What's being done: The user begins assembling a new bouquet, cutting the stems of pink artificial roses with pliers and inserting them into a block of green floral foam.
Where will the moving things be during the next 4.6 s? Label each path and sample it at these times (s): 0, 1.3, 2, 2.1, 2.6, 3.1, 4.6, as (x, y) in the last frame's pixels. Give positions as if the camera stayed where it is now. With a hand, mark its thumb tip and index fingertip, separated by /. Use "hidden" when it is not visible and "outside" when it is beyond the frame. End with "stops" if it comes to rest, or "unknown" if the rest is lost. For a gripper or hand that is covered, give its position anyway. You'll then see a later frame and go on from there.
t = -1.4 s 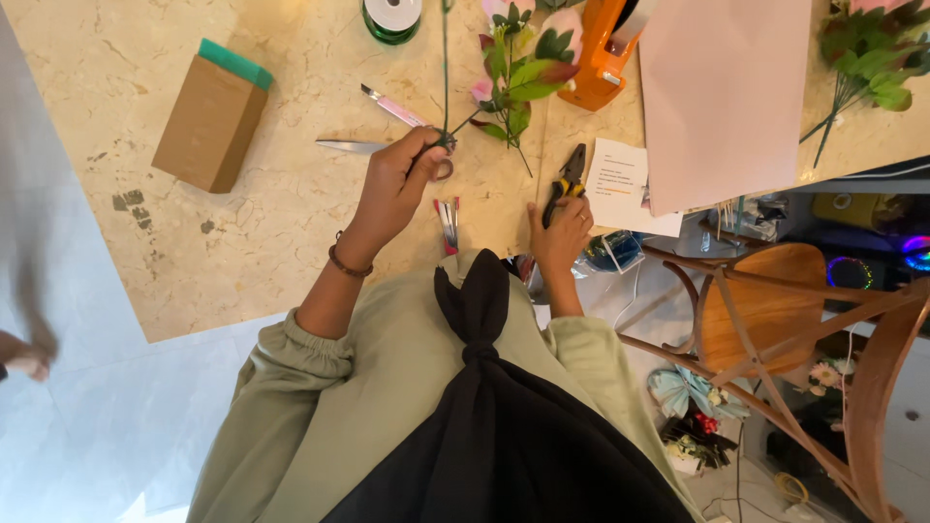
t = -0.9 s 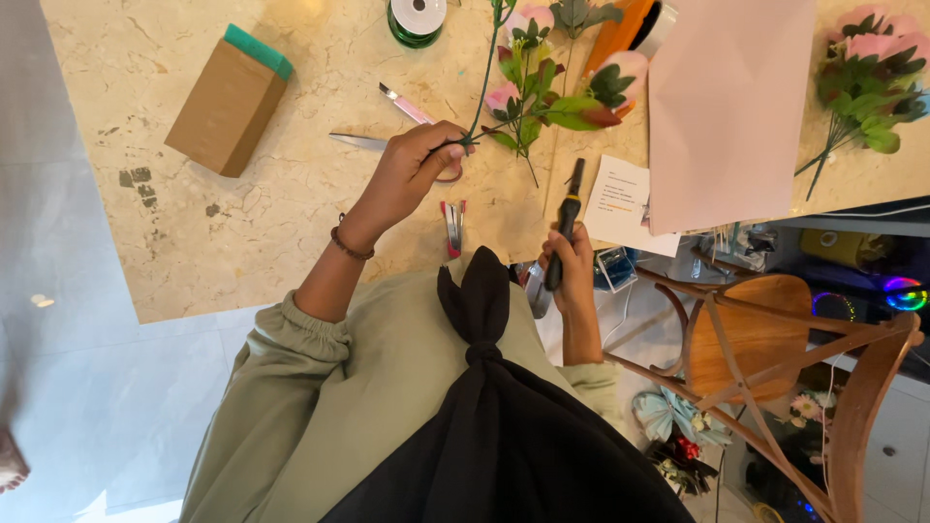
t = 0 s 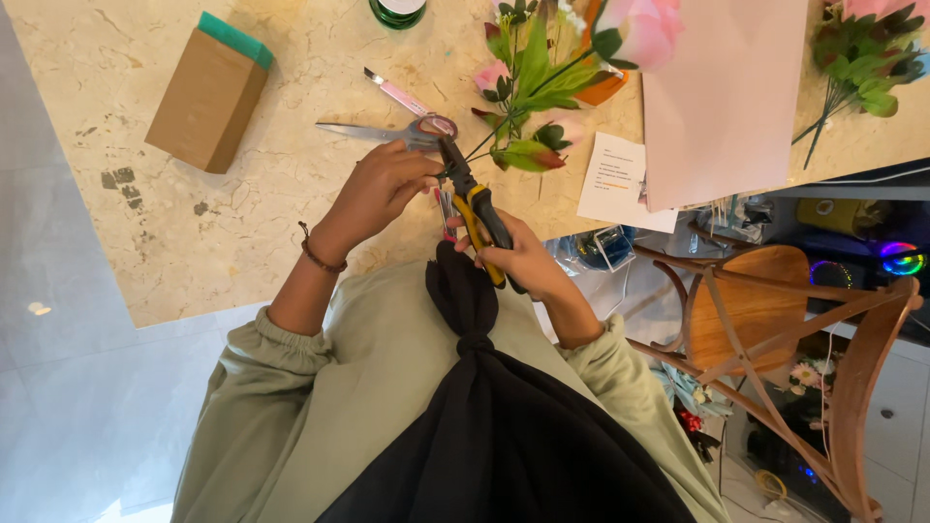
black and yellow pliers: (472, 203) (476, 184) (477, 187) (471, 185) (463, 183) (477, 173) (574, 168)
pink rose sprig with leaves: (559, 73) (484, 40) (527, 70) (533, 85) (501, 96) (521, 103) (521, 103)
bare green stem piece: hidden hidden hidden hidden hidden (413, 134) (626, 299)
left hand: (438, 186)/(448, 185) (405, 146)/(423, 157) (428, 164)/(440, 180) (435, 170)/(442, 187) (440, 171)/(426, 191) (415, 145)/(426, 156) (515, 236)/(524, 206)
right hand: (473, 259)/(483, 245) (487, 262)/(480, 249) (492, 268)/(475, 246) (490, 268)/(475, 246) (463, 224)/(464, 237) (489, 194)/(466, 229) (622, 299)/(616, 287)

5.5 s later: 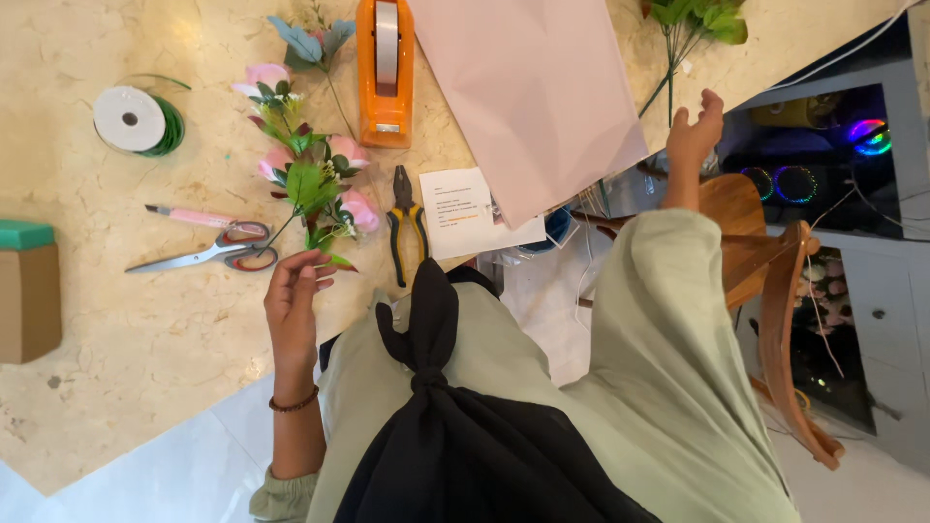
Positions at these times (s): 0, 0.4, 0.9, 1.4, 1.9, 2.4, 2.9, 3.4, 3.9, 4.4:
bunch of pink artificial roses: (690, 20) outside outside (200, 172) (95, 252) (109, 246) (69, 261) (201, 235) (124, 272) (155, 245)
left hand: (309, 279)/(318, 263) (276, 311)/(284, 295) (307, 272)/(324, 253) (254, 308)/(279, 283) (159, 381)/(186, 355) (138, 362)/(178, 357) (180, 355)/(187, 344) (179, 356)/(217, 360) (152, 355)/(188, 347) (169, 345)/(209, 347)
right hand: (684, 104)/(713, 79) (694, 89)/(677, 93) (506, 155)/(500, 157) (288, 327)/(309, 330) (144, 378)/(138, 345) (102, 401)/(95, 374) (119, 420)/(70, 414) (177, 321)/(189, 305) (141, 386)/(152, 389) (150, 321)/(160, 305)

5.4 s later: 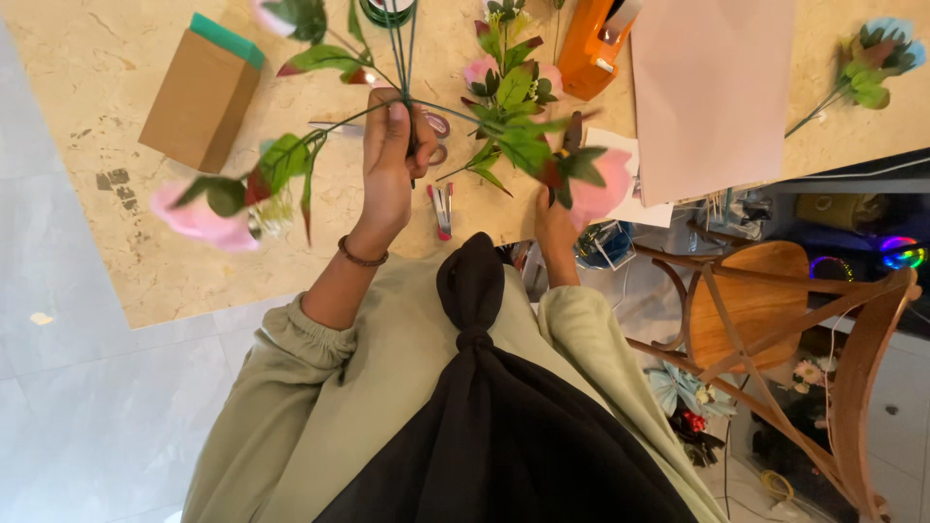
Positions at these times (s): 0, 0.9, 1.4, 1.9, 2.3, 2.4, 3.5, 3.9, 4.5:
black and yellow pliers: hidden (472, 183) (476, 179) (474, 162) (453, 160) (449, 157) (455, 153) (445, 180) (442, 164)
bunch of pink artificial roses: (400, 80) (447, 54) (447, 64) (422, 53) (506, 59) (504, 44) (522, 28) (353, 44) (472, 36)
left hand: (401, 117)/(408, 138) (418, 120)/(414, 123) (427, 128)/(420, 132) (399, 131)/(398, 134) (419, 145)/(418, 150) (420, 144)/(417, 149) (436, 126)/(434, 141) (341, 79)/(358, 71) (395, 121)/(393, 116)
right hand: (548, 190)/(556, 201) (474, 247)/(461, 220) (523, 218)/(559, 191) (516, 256)/(482, 217) (488, 246)/(453, 212) (484, 246)/(446, 214) (456, 188)/(456, 208) (454, 229)/(458, 188) (459, 237)/(443, 207)

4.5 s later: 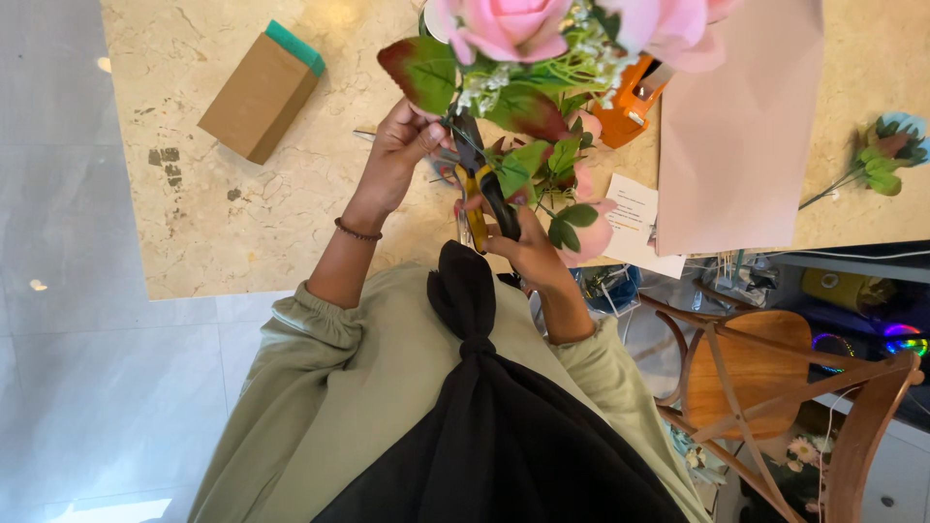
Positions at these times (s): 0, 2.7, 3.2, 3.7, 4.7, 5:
black and yellow pliers: (480, 177) hidden hidden hidden (493, 194) (491, 197)
bunch of pink artificial roses: (523, 65) (400, 146) (405, 141) (414, 136) (449, 45) (513, 57)
left hand: (440, 133)/(438, 128) (374, 195)/(391, 180) (381, 188)/(393, 166) (396, 198)/(407, 166) (427, 113)/(434, 125) (447, 134)/(443, 145)
right hand: (483, 249)/(472, 218) (523, 185)/(493, 210) (436, 238)/(442, 220) (434, 244)/(443, 220) (496, 262)/(484, 242) (491, 269)/(469, 220)

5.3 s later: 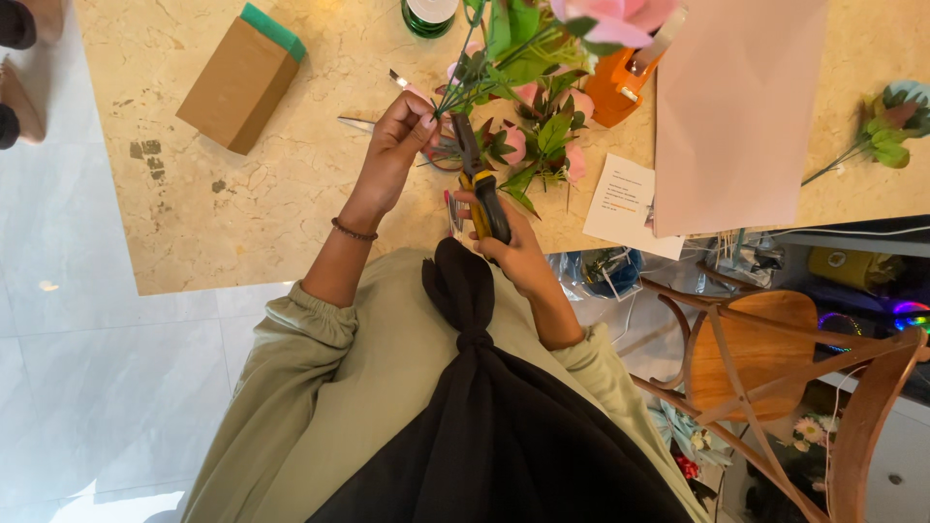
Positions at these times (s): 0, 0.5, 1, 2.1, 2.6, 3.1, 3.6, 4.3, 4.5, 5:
black and yellow pliers: (478, 182) (471, 190) (469, 189) (484, 183) (480, 178) (496, 162) (482, 169) (607, 192) (601, 176) (593, 176)
bunch of pink artificial roses: (516, 41) (459, 29) (437, 37) (512, 54) (615, 121) (620, 99) (562, 51) outside (506, 10) (784, 80)
left hand: (433, 124)/(431, 135) (408, 105)/(405, 116) (392, 102)/(390, 113) (432, 131)/(433, 142) (459, 153)/(453, 166) (483, 149)/(477, 157) (452, 135)/(452, 148) (391, 143)/(412, 146) (484, 155)/(497, 156) (654, 210)/(656, 204)
right hand: (481, 256)/(458, 206) (474, 260)/(454, 218) (472, 256)/(454, 218) (478, 250)/(470, 202) (471, 230)/(466, 204) (481, 199)/(474, 216) (477, 202)/(469, 227) (578, 225)/(609, 215) (578, 216)/(616, 196) (722, 219)/(712, 215)

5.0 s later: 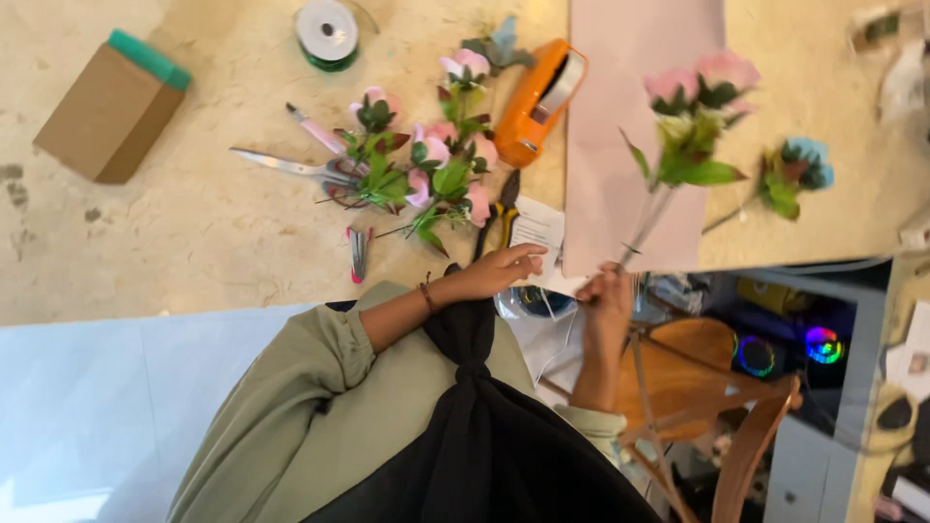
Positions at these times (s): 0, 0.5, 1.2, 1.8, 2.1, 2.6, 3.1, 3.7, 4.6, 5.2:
green floral foam block in cardboard: (113, 108) (113, 108) (118, 65) (259, 230) (217, 241) (256, 230) (260, 229) (241, 214) (234, 220) (234, 220)
bunch of pink artificial roses: (687, 138) (799, 165) (763, 178) stops
left hand: (545, 264)/(553, 255) (342, 248)/(354, 254) (161, 121)/(53, 55) (229, 252)/(264, 211) (231, 276)/(205, 198) (262, 256)/(247, 203) (265, 255)/(246, 205) (254, 245)/(226, 189) (106, 213)/(110, 201) (80, 216)/(92, 206)
right hand: (613, 274)/(606, 268) (765, 243)/(782, 239) (511, 235)/(511, 221) (248, 278)/(274, 228) (245, 265)/(262, 212) (254, 259)/(275, 208) (265, 253)/(285, 207) (407, 230)/(402, 227) (396, 198)/(388, 212) (467, 121)/(471, 128)

